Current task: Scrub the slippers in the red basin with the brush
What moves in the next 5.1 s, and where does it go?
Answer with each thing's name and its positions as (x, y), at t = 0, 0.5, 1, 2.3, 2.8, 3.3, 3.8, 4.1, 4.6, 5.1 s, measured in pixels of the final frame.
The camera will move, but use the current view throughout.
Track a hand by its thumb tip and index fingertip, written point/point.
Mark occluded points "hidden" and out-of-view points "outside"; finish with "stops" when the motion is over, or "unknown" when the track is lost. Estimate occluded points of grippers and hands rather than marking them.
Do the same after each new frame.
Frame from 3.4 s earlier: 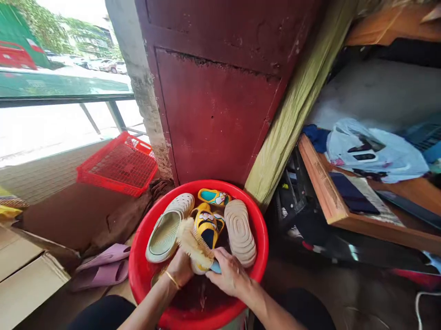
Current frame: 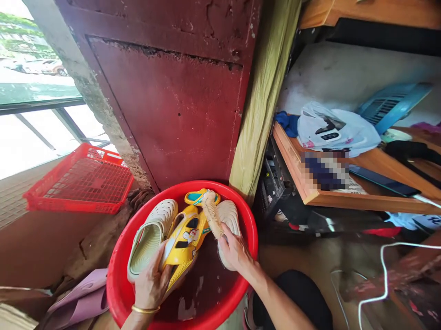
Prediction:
scrub brush with blue handle: (212, 215) (211, 230) (213, 235) (203, 258) (201, 270) (205, 240) (223, 227) (216, 235) (206, 239) (202, 254)
yellow slipper with dark blue insole: (183, 242) (166, 238) (181, 241) (194, 242) (189, 236) (196, 240) (203, 244) (200, 241) (196, 238) (196, 238)
left hand: (167, 265)/(165, 247) (166, 248)/(162, 241) (179, 243)/(180, 237) (191, 244)/(190, 235) (188, 240)/(187, 234) unknown
right hand: (223, 239)/(221, 224) (222, 252)/(217, 233) (221, 253)/(216, 240) (211, 273)/(202, 266) (219, 291)/(208, 288) (218, 258)/(209, 242) (227, 243)/(220, 230) (222, 251)/(213, 236) (221, 255)/(209, 243) (219, 272)/(206, 257)

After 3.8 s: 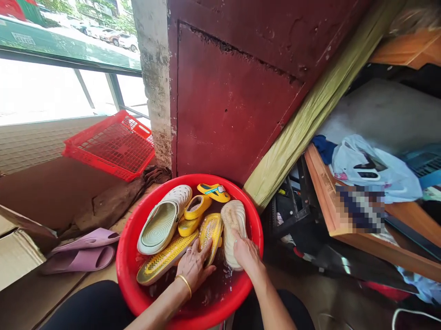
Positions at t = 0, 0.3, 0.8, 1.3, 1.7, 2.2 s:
scrub brush with blue handle: (234, 229) (227, 234) (217, 234) (209, 247) (224, 222) (215, 236)
yellow slipper with dark blue insole: (210, 238) (212, 235) (213, 230) (207, 230) (207, 233) (205, 241)
left hand: (212, 265)/(210, 240) (208, 259)/(209, 230) (200, 251)/(200, 225) (197, 255)/(194, 226) (200, 256)/(198, 227) (205, 249)/(200, 233)
right hand: (235, 246)/(230, 230) (230, 252)/(224, 234) (228, 256)/(218, 239) (221, 272)/(211, 252) (227, 238)/(223, 224) (223, 241)/(222, 236)

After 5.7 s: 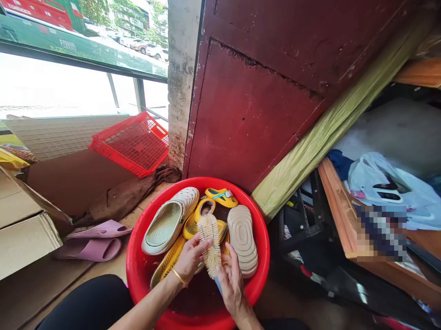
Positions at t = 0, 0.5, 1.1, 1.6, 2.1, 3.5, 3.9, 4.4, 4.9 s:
scrub brush with blue handle: (211, 246) (214, 248) (217, 254) (220, 256) (220, 256) (223, 254) (222, 254) (224, 249) (225, 251)
left hand: (215, 243)/(214, 235) (217, 249)/(219, 243) (222, 254)/(224, 248) (221, 256)/(225, 248) (219, 256)/(221, 254) (222, 263)/(227, 252) (223, 266)/(225, 256) (229, 272)/(223, 251) (223, 256)/(222, 272)
right hand: (219, 269)/(225, 245) (227, 253)/(222, 253) (221, 254)/(219, 248) (225, 254)/(219, 257) (226, 253)/(219, 253) (229, 250)/(226, 254) (230, 250)/(226, 252) (232, 248)/(231, 255) (230, 249)/(227, 255)

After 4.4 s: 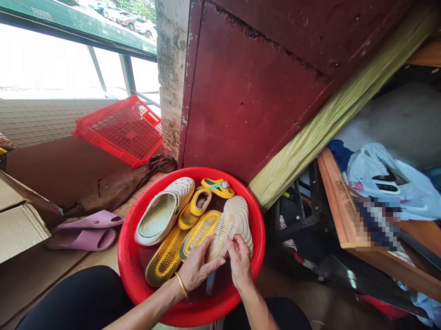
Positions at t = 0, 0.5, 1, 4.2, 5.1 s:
scrub brush with blue handle: (220, 240) (220, 242) (209, 236) (229, 233) (216, 226)
yellow slipper with dark blue insole: (200, 234) (200, 234) (200, 234) (208, 242) (216, 238)
left hand: (224, 262)/(219, 241) (218, 247)/(217, 262) (212, 233)/(220, 238) (190, 263)/(197, 236) (188, 234)/(189, 229)
right hand: (227, 239)/(226, 245) (226, 240)/(222, 246) (229, 234)/(237, 217) (237, 258)/(236, 244) (224, 256)/(226, 245)

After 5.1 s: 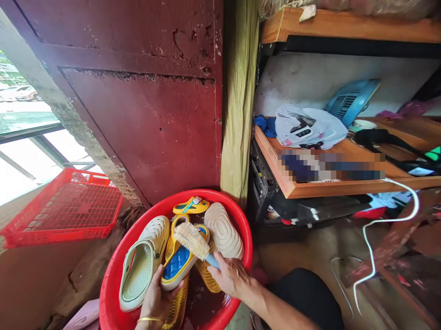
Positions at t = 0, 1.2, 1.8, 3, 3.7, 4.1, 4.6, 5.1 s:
scrub brush with blue handle: (195, 243) (175, 256) (207, 229) (182, 259) (206, 234) (211, 231) (216, 221) (199, 257)
right hand: (212, 264)/(213, 253) (201, 277)/(200, 267) (217, 251)/(212, 235) (206, 280)/(198, 259) (216, 258)/(212, 241) (219, 256)/(216, 239) (224, 244)/(222, 231) (225, 270)/(213, 255)

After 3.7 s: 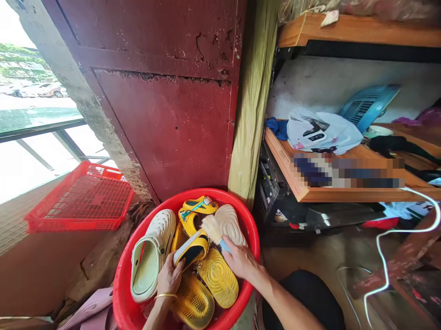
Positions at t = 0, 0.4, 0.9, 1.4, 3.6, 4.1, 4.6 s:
scrub brush with blue handle: (215, 232) (220, 229) (226, 220) (209, 253) (211, 229) (229, 202) (226, 202)
yellow slipper with dark blue insole: (191, 249) (192, 247) (194, 246) hidden (192, 250) (200, 236) (200, 236)
right hand: (225, 256)/(221, 240) (228, 255)/(225, 238) (233, 244)/(231, 230) (235, 268)/(223, 253) (228, 245)/(224, 229) (239, 222)/(239, 210) (235, 220)/(235, 208)

